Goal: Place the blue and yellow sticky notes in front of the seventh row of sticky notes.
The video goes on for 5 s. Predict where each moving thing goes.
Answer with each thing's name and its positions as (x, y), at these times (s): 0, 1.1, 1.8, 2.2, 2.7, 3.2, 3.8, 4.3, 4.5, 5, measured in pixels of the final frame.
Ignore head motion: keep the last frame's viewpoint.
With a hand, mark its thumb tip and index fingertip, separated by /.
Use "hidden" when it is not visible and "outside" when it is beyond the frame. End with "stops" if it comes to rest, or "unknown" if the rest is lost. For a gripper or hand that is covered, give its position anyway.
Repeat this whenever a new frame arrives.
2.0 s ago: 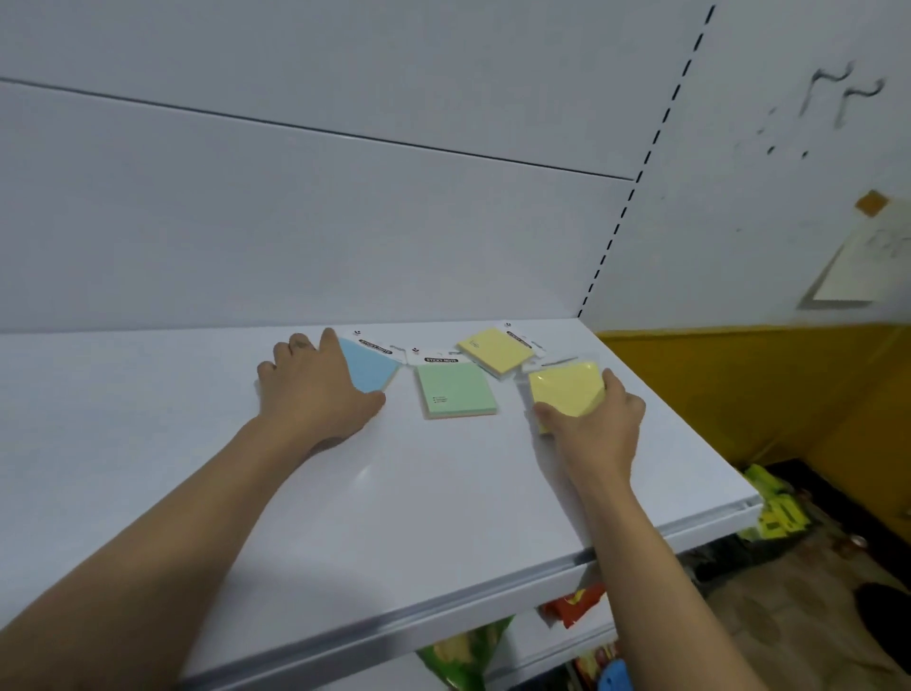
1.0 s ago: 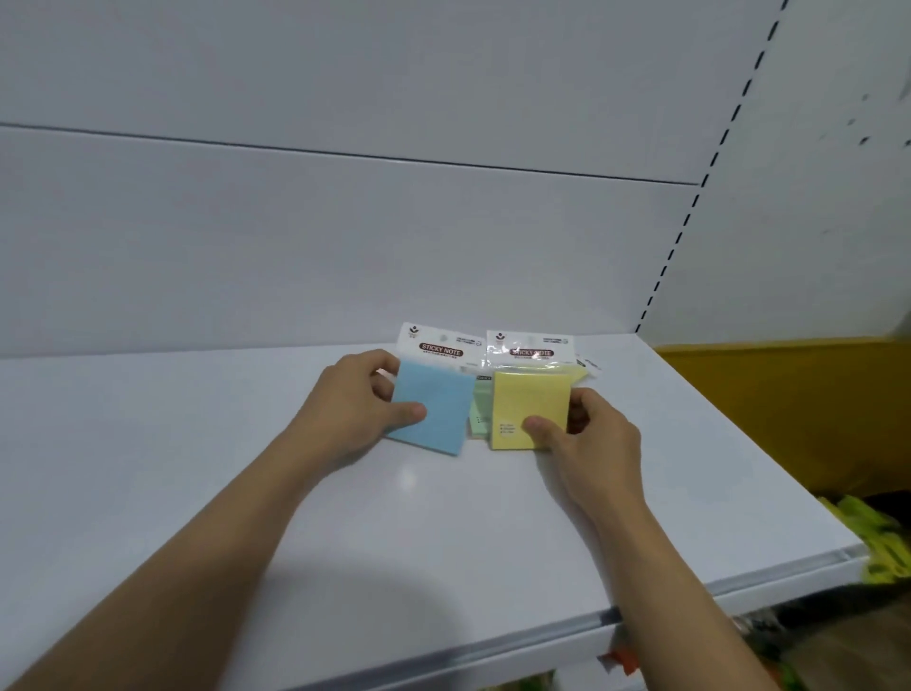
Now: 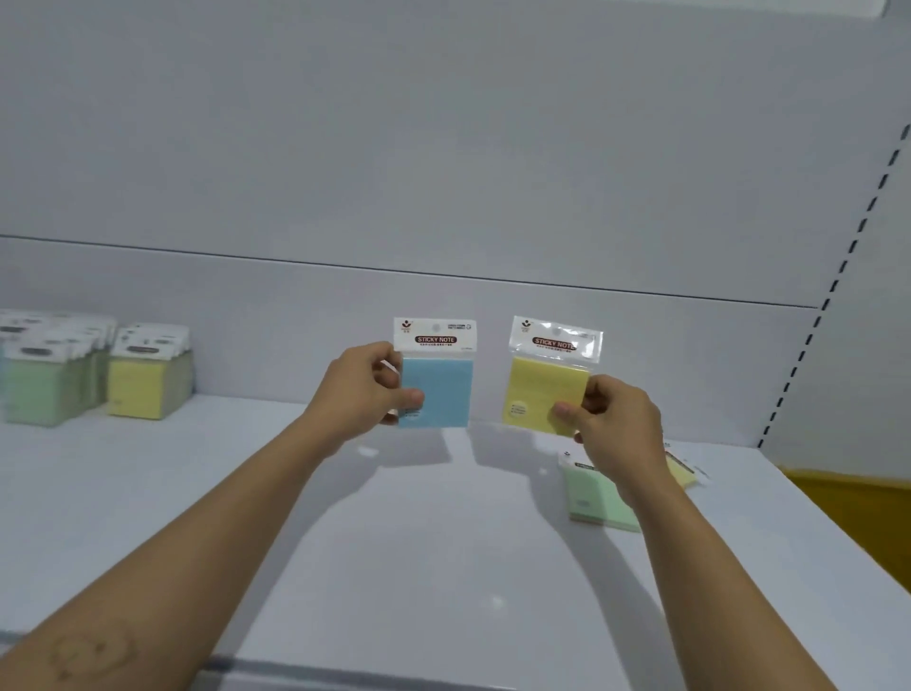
blue sticky note pack: (434, 378) outside outside outside outside outside outside outside outside outside
yellow sticky note pack: (548, 382) outside outside (70, 370) (86, 375) (67, 372) outside stops
left hand: (417, 402)/(403, 381) outside outside outside outside outside outside outside outside outside
right hand: (558, 408)/(563, 402) (99, 393)/(100, 384) (87, 399)/(90, 393) (125, 393)/(136, 392) (142, 395)/(157, 391) (121, 385)/(170, 357) (10, 409)/(36, 380) (58, 422)/(152, 374) (63, 426)/(171, 388) (77, 395)/(162, 347)

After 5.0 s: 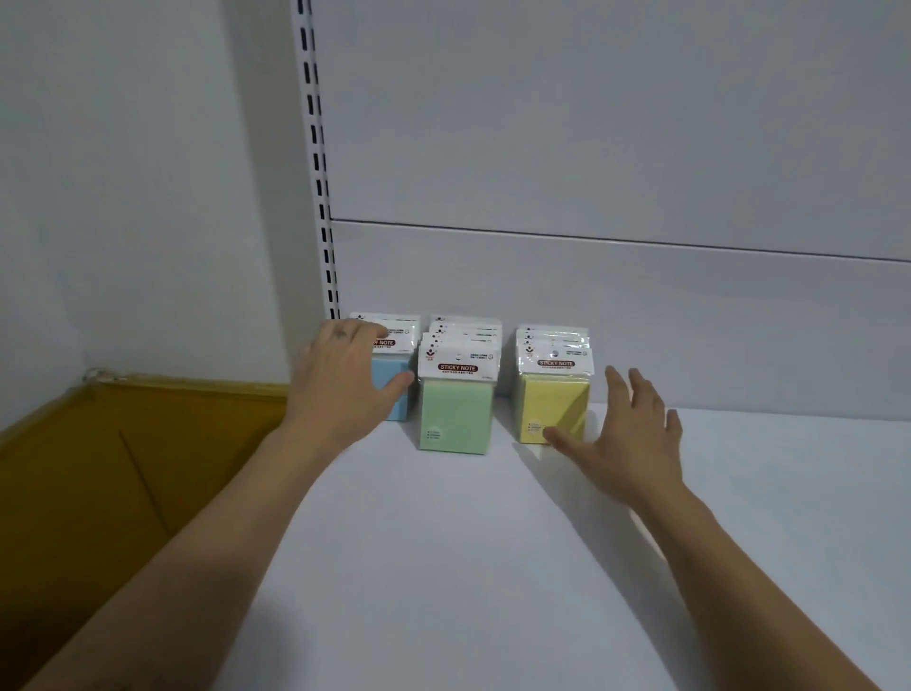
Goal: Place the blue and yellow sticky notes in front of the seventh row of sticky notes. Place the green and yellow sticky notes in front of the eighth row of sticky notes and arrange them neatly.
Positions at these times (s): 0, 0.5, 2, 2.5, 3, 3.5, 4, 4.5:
left hand: (407, 367)/(380, 326) (663, 374)/(644, 314) outside outside outside outside outside outside
right hand: (546, 421)/(618, 359) (765, 421)/(851, 360) outside outside outside outside outside outside

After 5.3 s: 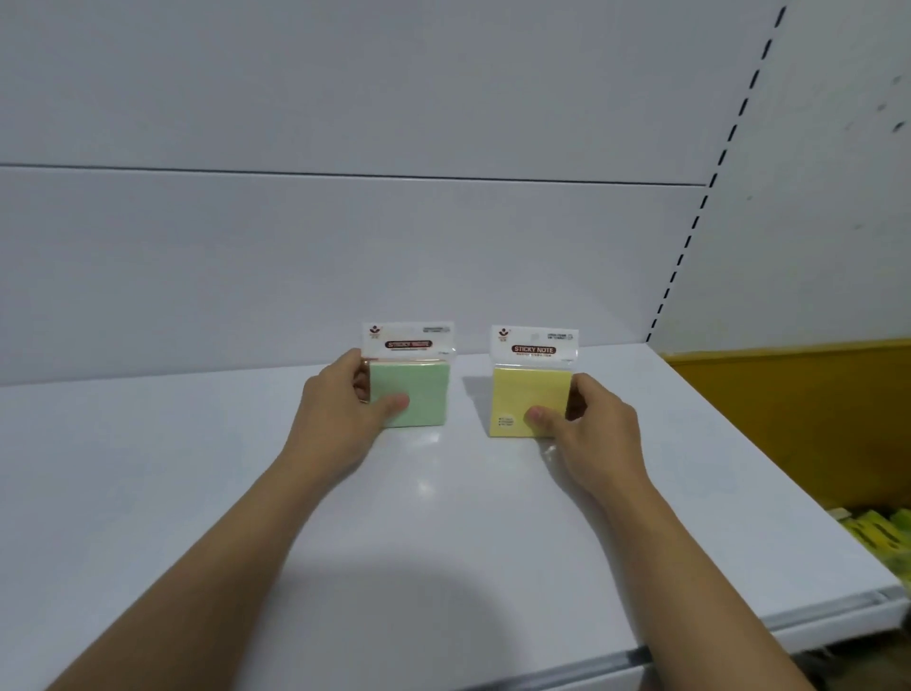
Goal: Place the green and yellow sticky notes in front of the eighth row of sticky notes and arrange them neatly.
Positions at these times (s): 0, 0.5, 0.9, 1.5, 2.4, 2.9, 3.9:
green sticky note pack: (408, 380) (400, 374) (289, 308) outside outside outside outside
yellow sticky note pack: (531, 388) (524, 383) (458, 307) (163, 286) outside outside outside
left hand: (402, 398)/(391, 377) (396, 404)/(390, 386) (277, 349)/(261, 325) outside unknown
right hand: (533, 410)/(545, 396) (539, 404)/(544, 398) (474, 334)/(478, 327) (187, 317)/(186, 300) outside outside outside

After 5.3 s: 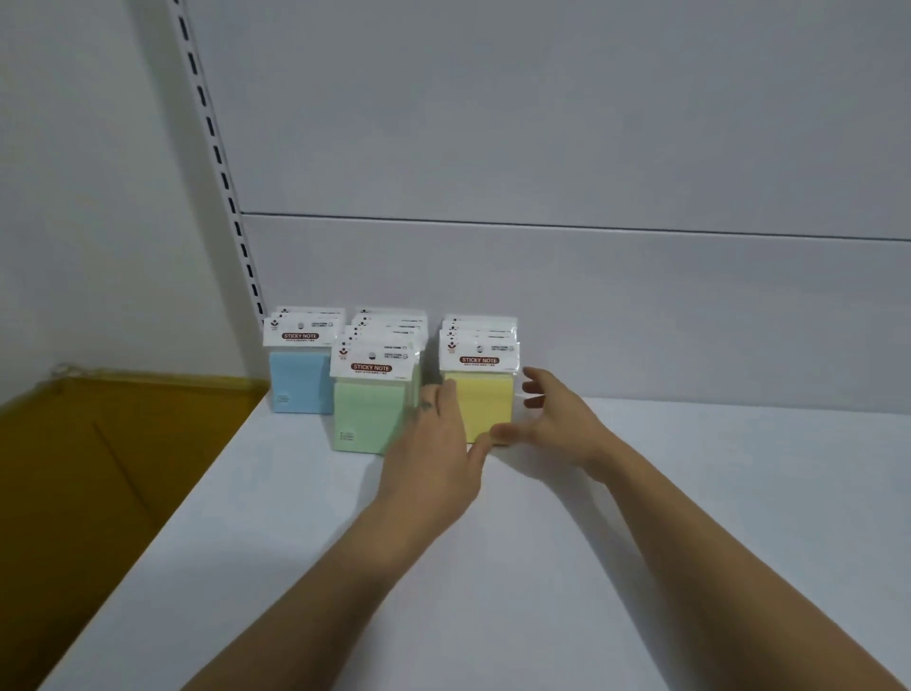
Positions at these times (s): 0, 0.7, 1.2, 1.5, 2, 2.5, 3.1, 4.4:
left hand: (490, 427)/(455, 375) (478, 422)/(447, 405) (474, 412)/(451, 403) (481, 416)/(455, 395) (370, 412)/(332, 379) (355, 433)/(340, 395) (365, 417)/(350, 384) (298, 400)/(288, 355)
right hand: (488, 431)/(524, 366) (497, 428)/(504, 371) (498, 418)/(508, 368) (500, 407)/(538, 343) (480, 397)/(518, 348) (375, 441)/(405, 406) (396, 425)/(407, 410) (279, 441)/(298, 391)

